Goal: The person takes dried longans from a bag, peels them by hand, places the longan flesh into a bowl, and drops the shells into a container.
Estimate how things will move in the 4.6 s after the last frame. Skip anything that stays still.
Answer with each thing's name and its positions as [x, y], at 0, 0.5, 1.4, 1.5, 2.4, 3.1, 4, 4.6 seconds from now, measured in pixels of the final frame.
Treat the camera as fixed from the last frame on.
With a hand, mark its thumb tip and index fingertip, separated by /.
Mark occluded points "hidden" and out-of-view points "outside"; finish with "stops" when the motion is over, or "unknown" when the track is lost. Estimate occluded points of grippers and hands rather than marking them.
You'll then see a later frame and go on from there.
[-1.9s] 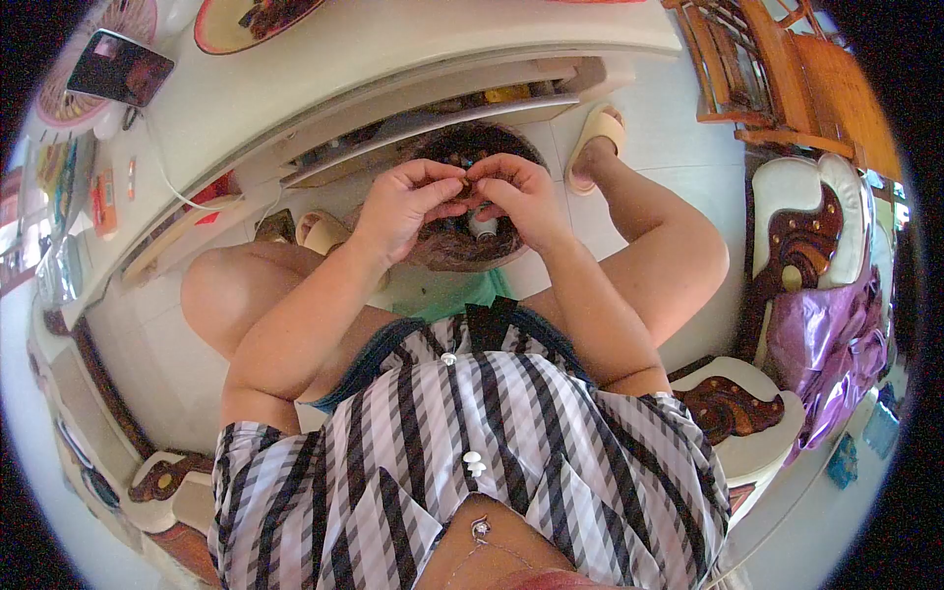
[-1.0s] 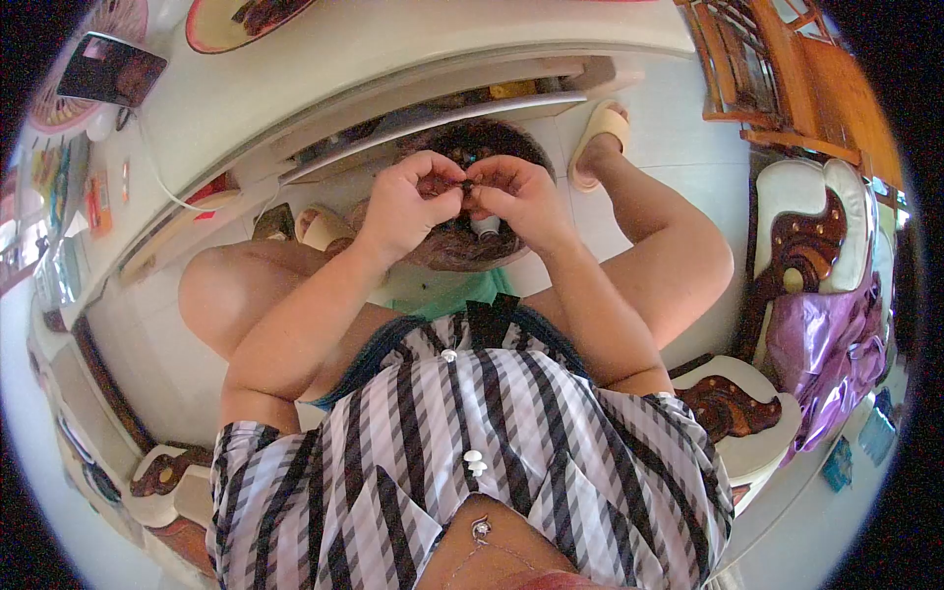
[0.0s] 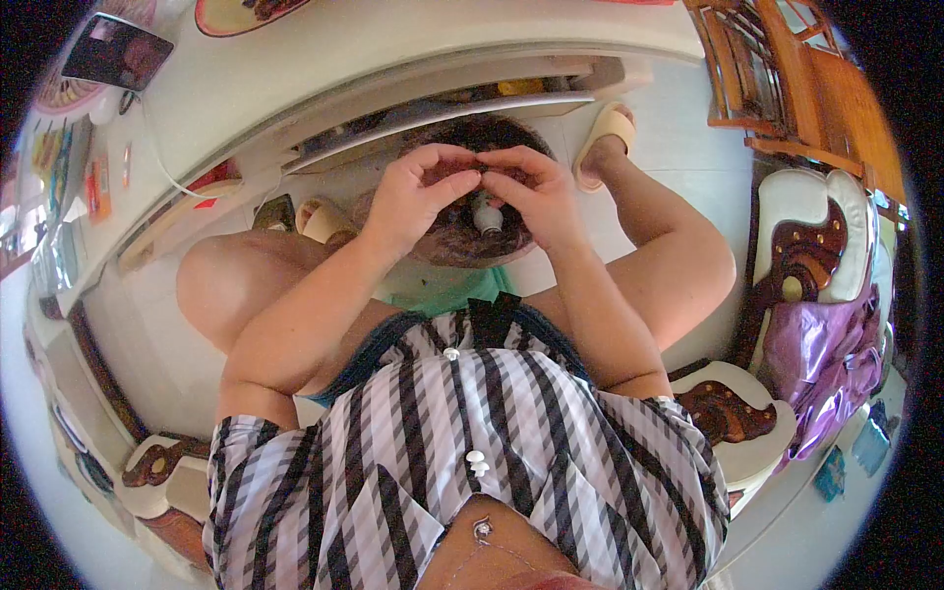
dried longan: [481, 168] [467, 166] [467, 174] [469, 178] [463, 197] [466, 198] [471, 186] [475, 204]
left hand: [471, 178]/[472, 164] [448, 170]/[462, 154] [459, 189]/[458, 169] [459, 193]/[456, 173] [452, 203]/[450, 188] [453, 202]/[456, 191] [465, 197]/[470, 174] [464, 220]/[464, 199]
right hand: [490, 177]/[484, 160] [493, 181]/[492, 168] [474, 185]/[477, 169] [475, 189]/[479, 173] [474, 201]/[473, 190] [478, 209]/[477, 194] [484, 196]/[484, 185] [486, 211]/[486, 196]

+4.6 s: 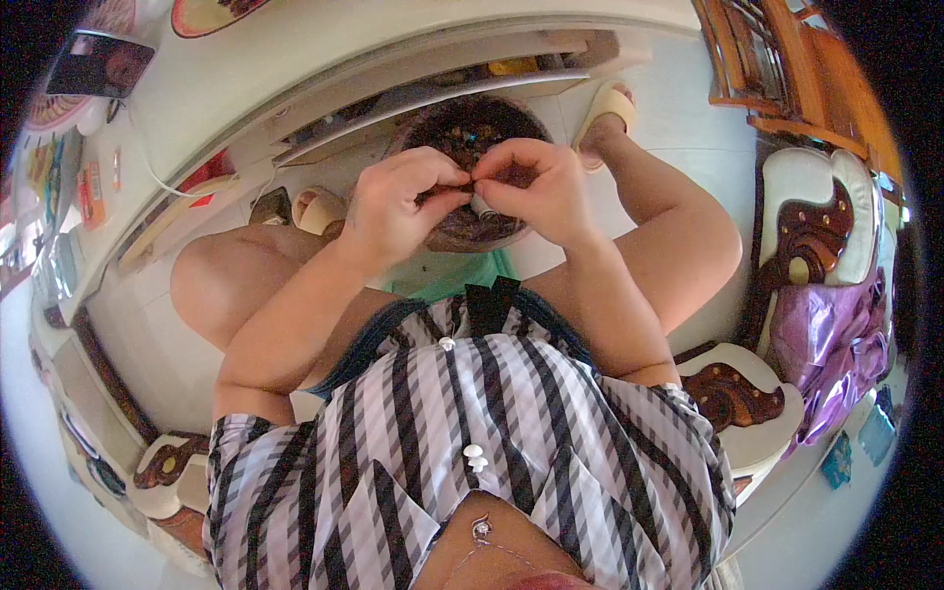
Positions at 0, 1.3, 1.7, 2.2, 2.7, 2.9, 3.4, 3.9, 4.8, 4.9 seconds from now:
left hand: [460, 201]/[459, 179] [457, 197]/[460, 180] [450, 184]/[458, 171] [459, 187]/[464, 174] [457, 184]/[467, 161] [455, 188]/[458, 164] [455, 202]/[457, 185] [452, 201]/[460, 182] [448, 190]/[459, 170] [446, 189]/[453, 165]
right hand: [483, 191]/[482, 175] [482, 193]/[485, 177] [483, 185]/[480, 174] [478, 193]/[480, 175] [484, 184]/[486, 173] [476, 191]/[482, 174] [482, 197]/[484, 184] [477, 194]/[478, 179] [474, 189]/[468, 173] [468, 194]/[463, 176]

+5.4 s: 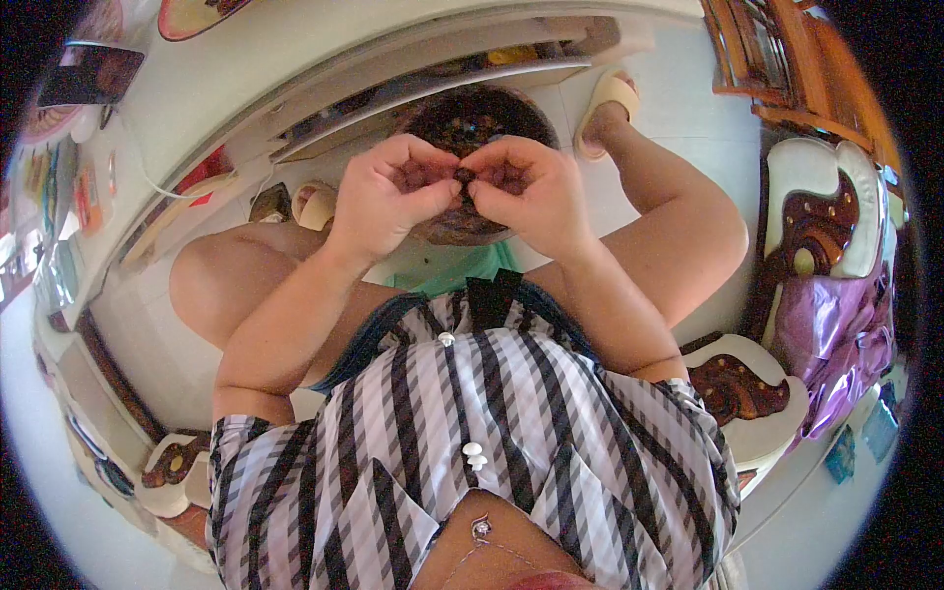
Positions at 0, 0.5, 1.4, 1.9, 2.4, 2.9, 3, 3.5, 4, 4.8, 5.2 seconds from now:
dried longan: [465, 176] [462, 173] [470, 178] [465, 190] [466, 196] [467, 193] [465, 189] [484, 149] [504, 131] hidden hidden
left hand: [453, 185]/[452, 167] [443, 172]/[447, 165] [458, 184]/[461, 170] [449, 185]/[453, 181] [455, 196]/[460, 185] [452, 190]/[456, 186] [451, 185]/[455, 182] [456, 162]/[454, 160] [448, 172]/[466, 151] [488, 179]/[490, 162] [489, 185]/[492, 172]
right hand: [476, 187]/[471, 168] [477, 173]/[473, 165] [479, 189]/[481, 172] [478, 188]/[477, 178] [474, 191]/[472, 179] [476, 183]/[473, 175] [475, 184]/[472, 172] [500, 144]/[496, 133] [509, 129]/[509, 120] outside unknown

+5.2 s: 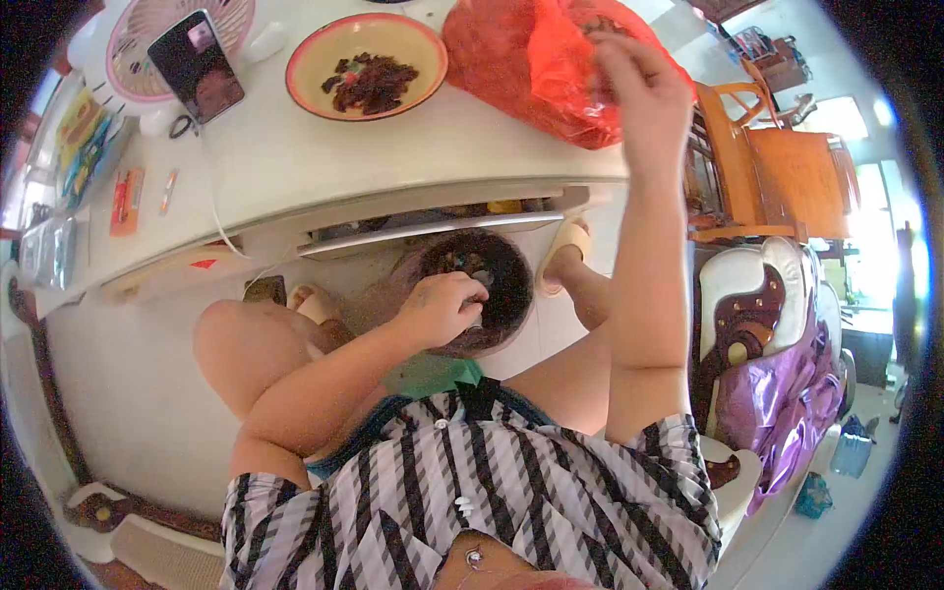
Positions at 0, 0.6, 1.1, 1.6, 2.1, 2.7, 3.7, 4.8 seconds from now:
left hand: [479, 307]/[480, 298] [474, 300]/[474, 291] [467, 280]/[480, 273] [468, 281]/[471, 258] [465, 279]/[470, 261] [457, 277]/[460, 271] [460, 281]/[463, 275] [457, 288]/[455, 283]
right hand: [605, 51]/[596, 43] [613, 22]/[619, 22] [449, 299]/[451, 288] [480, 266]/[461, 277] [471, 274]/[469, 270] [476, 276]/[466, 274] [484, 279]/[479, 265] [475, 291]/[474, 275]

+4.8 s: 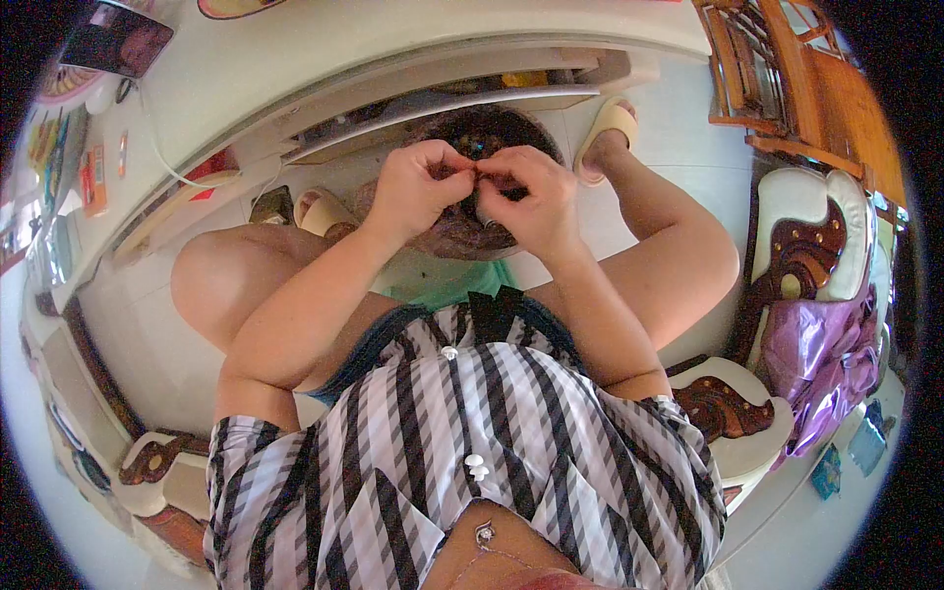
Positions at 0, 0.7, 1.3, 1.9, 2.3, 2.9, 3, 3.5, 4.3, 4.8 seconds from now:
dried longan: [476, 174] [478, 179] [477, 172] [476, 172] [481, 168] [496, 161] [495, 161] [482, 167] [483, 178] [484, 181]
right hand: [490, 182]/[488, 161] [492, 188]/[487, 170] [492, 181]/[487, 163] [492, 178]/[494, 160] [494, 181]/[495, 161] [507, 163]/[506, 148] [506, 165]/[504, 150] [495, 180]/[495, 166] [497, 184]/[493, 174] [492, 187]/[495, 176]

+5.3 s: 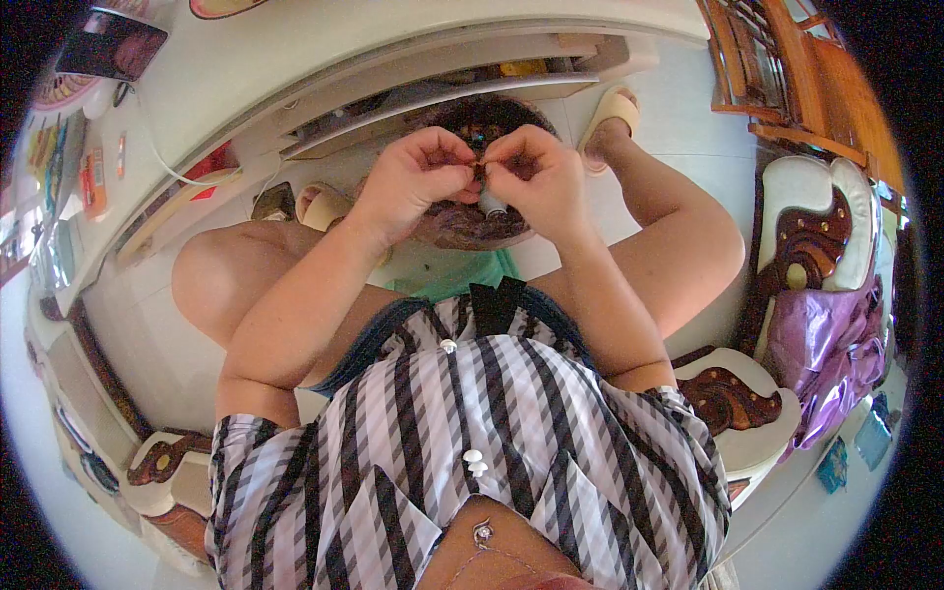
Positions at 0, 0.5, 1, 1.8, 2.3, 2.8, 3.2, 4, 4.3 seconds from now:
dried longan: [479, 170] [477, 150] [482, 155] [484, 166] [483, 162] [475, 172] [472, 158] [475, 165] [480, 162]
left hand: [462, 170]/[468, 158] [459, 156]/[462, 137] [472, 158]/[472, 150] [469, 164]/[472, 158] [464, 159]/[470, 153] [461, 169]/[465, 165] [460, 167]/[459, 160] [464, 164]/[469, 164] [458, 159]/[467, 159]
right hand: [493, 167]/[496, 159] [501, 158]/[499, 149] [491, 164]/[492, 149] [494, 167]/[490, 152] [492, 172]/[492, 154] [488, 172]/[479, 158] [483, 169]/[483, 149] [485, 175]/[490, 156] [494, 160]/[501, 138]

